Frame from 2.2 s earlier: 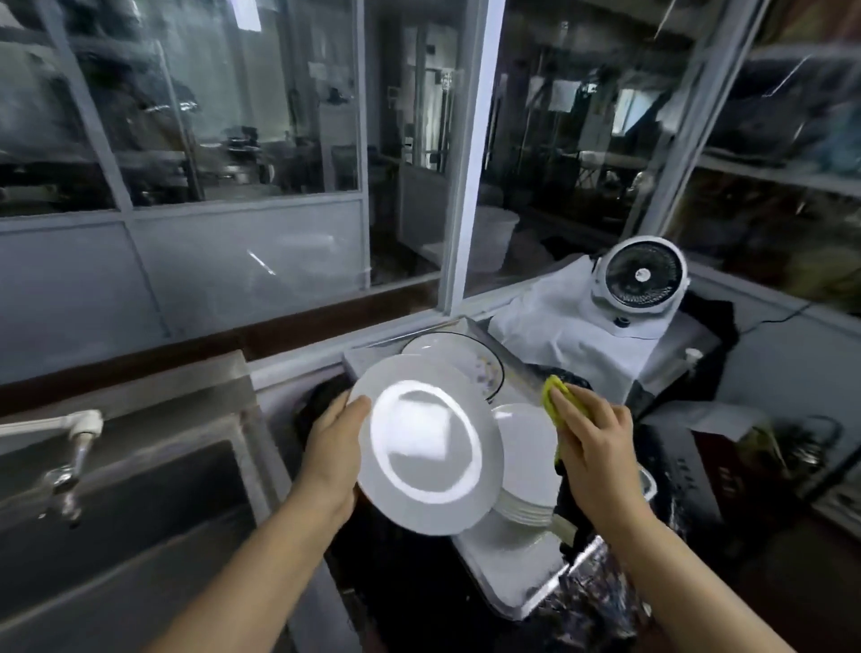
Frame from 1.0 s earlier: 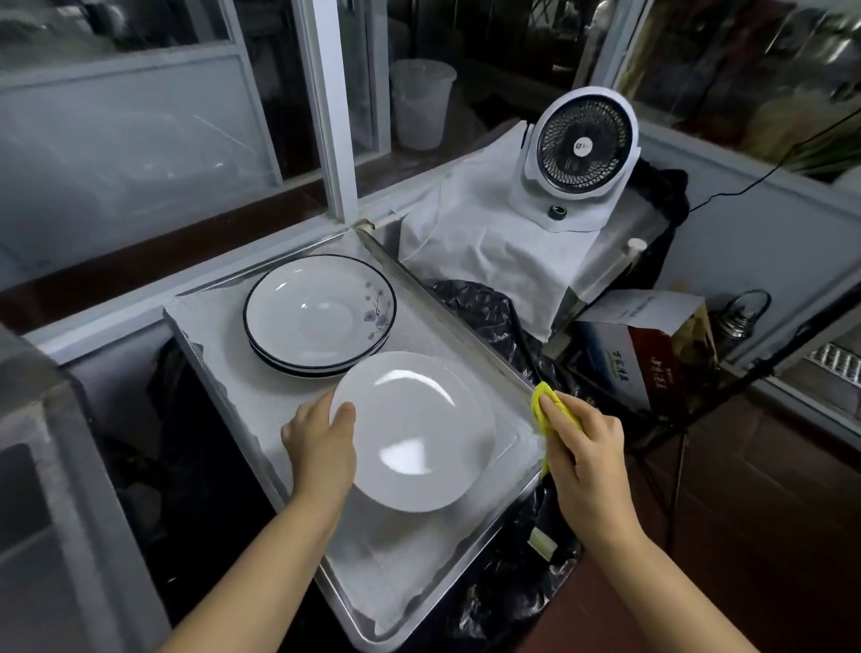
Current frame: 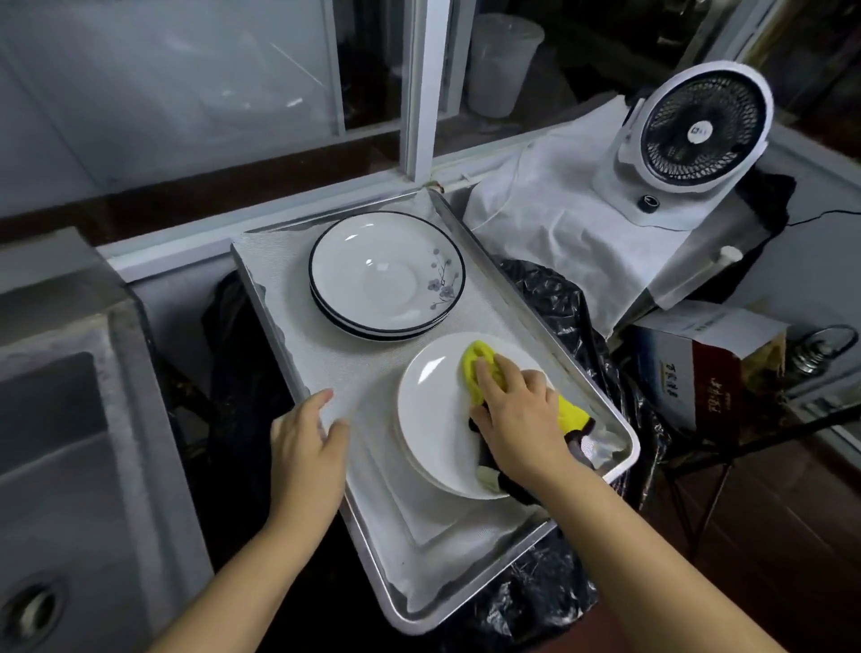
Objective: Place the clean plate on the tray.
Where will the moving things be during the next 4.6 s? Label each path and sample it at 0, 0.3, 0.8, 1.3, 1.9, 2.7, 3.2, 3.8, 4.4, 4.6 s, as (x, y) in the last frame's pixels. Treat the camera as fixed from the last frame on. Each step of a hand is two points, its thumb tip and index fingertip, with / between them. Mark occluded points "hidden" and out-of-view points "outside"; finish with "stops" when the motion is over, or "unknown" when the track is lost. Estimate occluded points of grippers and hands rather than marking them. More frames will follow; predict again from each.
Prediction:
yellow cloth with black trim: (518, 411) (481, 410) (278, 405) outside outside outside outside outside outside outside
left hand: (340, 421)/(332, 387) (323, 430)/(321, 394) (234, 423)/(252, 411) outside unknown
right hand: (470, 400)/(479, 352) (415, 413)/(416, 364) (228, 470)/(240, 353) outside outside unknown

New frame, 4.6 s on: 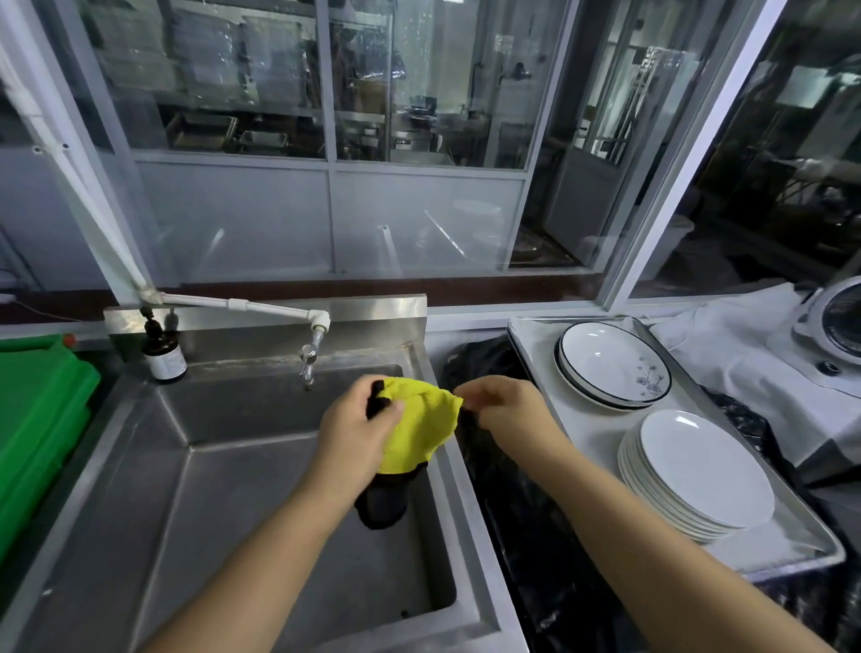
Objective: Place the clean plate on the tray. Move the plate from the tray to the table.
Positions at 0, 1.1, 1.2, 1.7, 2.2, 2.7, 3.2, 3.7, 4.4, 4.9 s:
yellow cloth with black trim: (410, 431) (471, 608) (473, 614) (488, 592) (488, 592) (488, 592) (488, 592) hidden hidden hidden
plain white plate and its stack: (706, 469) (706, 469) (706, 469) (706, 469) (706, 469) (708, 463) (706, 461) (724, 463) outside hidden
left hand: (401, 404)/(401, 391) (401, 613)/(437, 606) (397, 615)/(432, 609) (544, 515)/(560, 509) (667, 464)/(652, 472) (678, 446)/(657, 456) (679, 450)/(653, 453) (689, 442)/(667, 431) outside unknown
right hand: (483, 422)/(454, 399) outside outside (699, 593)/(682, 567) (770, 487)/(767, 483) (743, 466)/(775, 474) (737, 461)/(780, 479) (767, 470)/(747, 470) outside unknown

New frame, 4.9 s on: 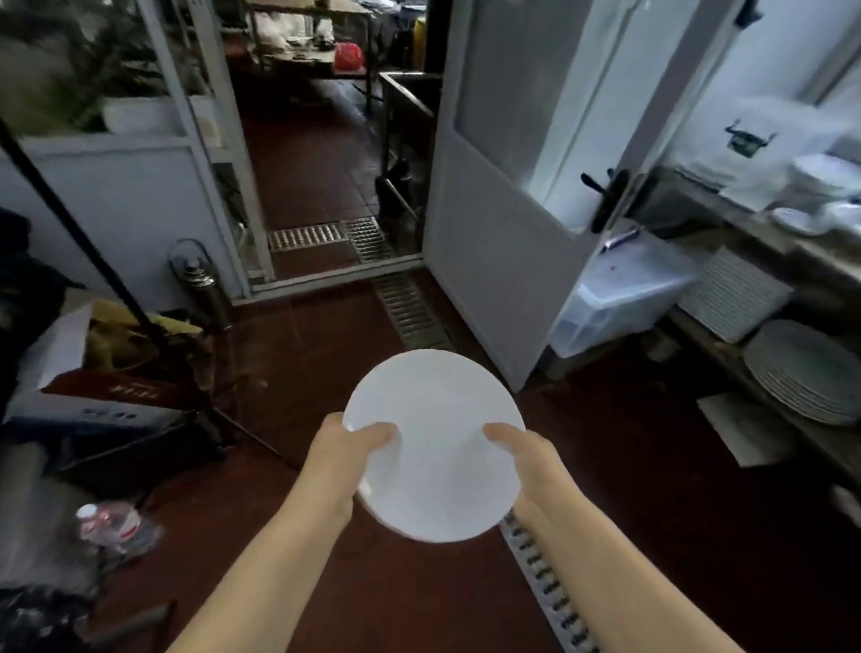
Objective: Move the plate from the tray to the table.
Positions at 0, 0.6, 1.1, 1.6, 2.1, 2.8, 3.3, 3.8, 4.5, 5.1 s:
plain white plate and its stack: (433, 446) (656, 326) (813, 338) outside outside outside outside outside outside hidden
left hand: (392, 425)/(382, 415) (633, 307)/(614, 309) (778, 326)/(786, 327) outside outside outside outside outside outside (824, 391)/(800, 396)
right hand: (479, 433)/(484, 431) (682, 353)/(679, 362) (835, 380)/(826, 380) outside outside outside outside outside outside (815, 342)/(820, 343)

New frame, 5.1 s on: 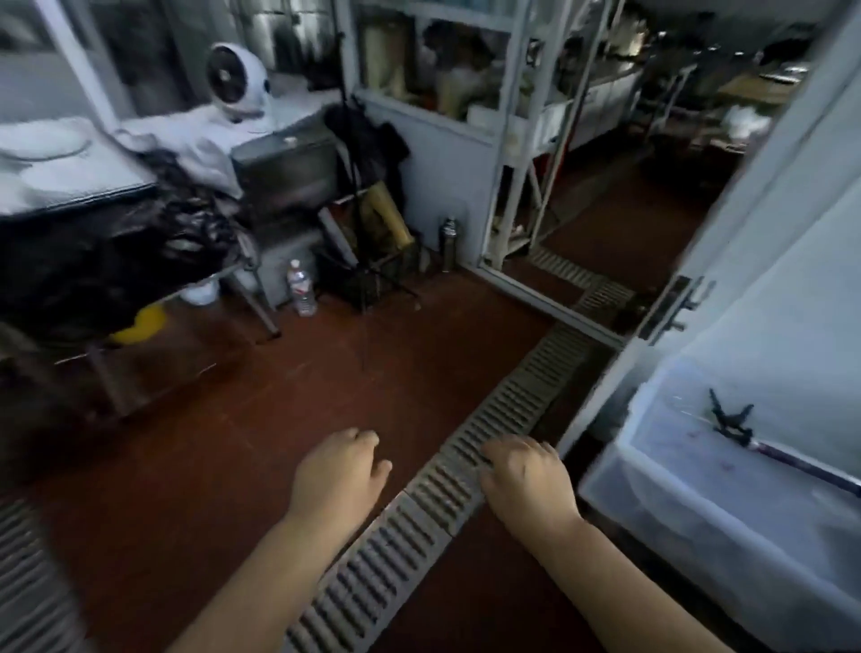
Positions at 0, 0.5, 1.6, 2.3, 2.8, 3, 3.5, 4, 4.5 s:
stack of plain white plates: (65, 175) (65, 175) (65, 175) (65, 175) (67, 175) (68, 177) (57, 167) (70, 152) (171, 201)
left hand: (393, 452)/(381, 434) (211, 336)/(195, 335) outside (9, 161)/(5, 168) (30, 168)/(20, 180) (32, 167)/(22, 181) (23, 157)/(12, 166) (40, 135)/(31, 142) (157, 171)/(152, 174)
right hand: (488, 462)/(493, 473) (302, 318)/(311, 320) (76, 177)/(80, 181) (86, 151)/(88, 152) (80, 159)/(95, 161) (80, 161)/(96, 162) (71, 152)/(83, 152) (89, 144)/(88, 143) (182, 194)/(192, 202)

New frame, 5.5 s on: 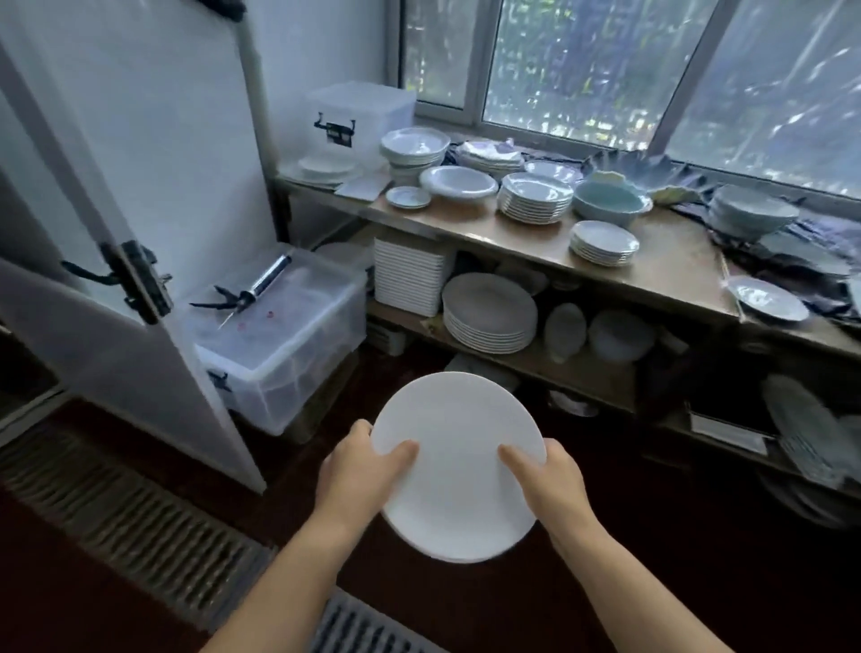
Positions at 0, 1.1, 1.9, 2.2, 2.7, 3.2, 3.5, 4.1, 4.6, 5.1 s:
stack of plain white plates: (457, 466) (615, 265) (609, 231) (606, 233) (603, 236) (604, 237) (594, 226) (594, 226) hidden hidden
left hand: (413, 439)/(384, 445) (596, 241)/(579, 245) (593, 214)/(579, 216) (591, 216)/(576, 217) (589, 220)/(572, 221) (590, 219)/(571, 222) (576, 210)/(564, 214) (484, 255)/(471, 261) (432, 565)/(419, 605) outside
right hand: (501, 444)/(517, 451) (641, 256)/(645, 263) (630, 223)/(636, 228) (627, 223)/(632, 228) (624, 224)/(633, 233) (625, 224)/(632, 232) (612, 217)/(615, 205) (504, 229)/(498, 232) (426, 451)/(432, 439) outside

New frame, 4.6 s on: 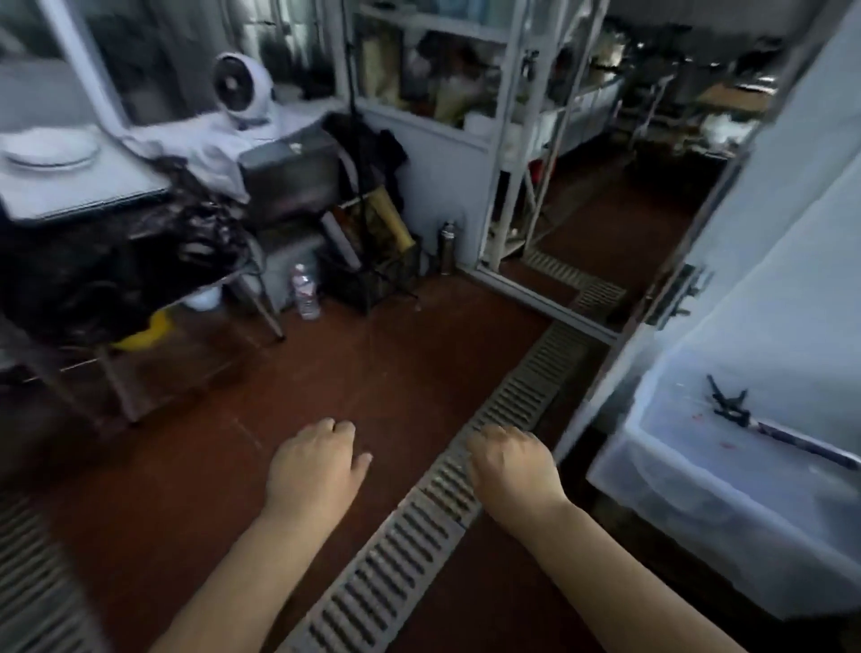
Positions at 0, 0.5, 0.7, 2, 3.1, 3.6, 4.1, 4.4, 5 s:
stack of black-rimmed floral bowls: (50, 147) (50, 147) (50, 147) (50, 147) (52, 142) (45, 134) (53, 132) (108, 147) (257, 260)
left hand: (376, 445)/(358, 434) (158, 339)/(138, 343) (136, 275)/(121, 281) (10, 150)/(4, 157) (13, 152)/(10, 157) outside/(0, 149) (4, 132)/(7, 141) (68, 140)/(65, 146) (244, 228)/(240, 228)
right hand: (479, 486)/(484, 480) (253, 322)/(262, 321) (221, 264)/(235, 263) (79, 142)/(86, 149) (82, 136)/(89, 138) (78, 128)/(83, 134) (99, 128)/(101, 133) (157, 150)/(156, 154) (287, 280)/(289, 288)

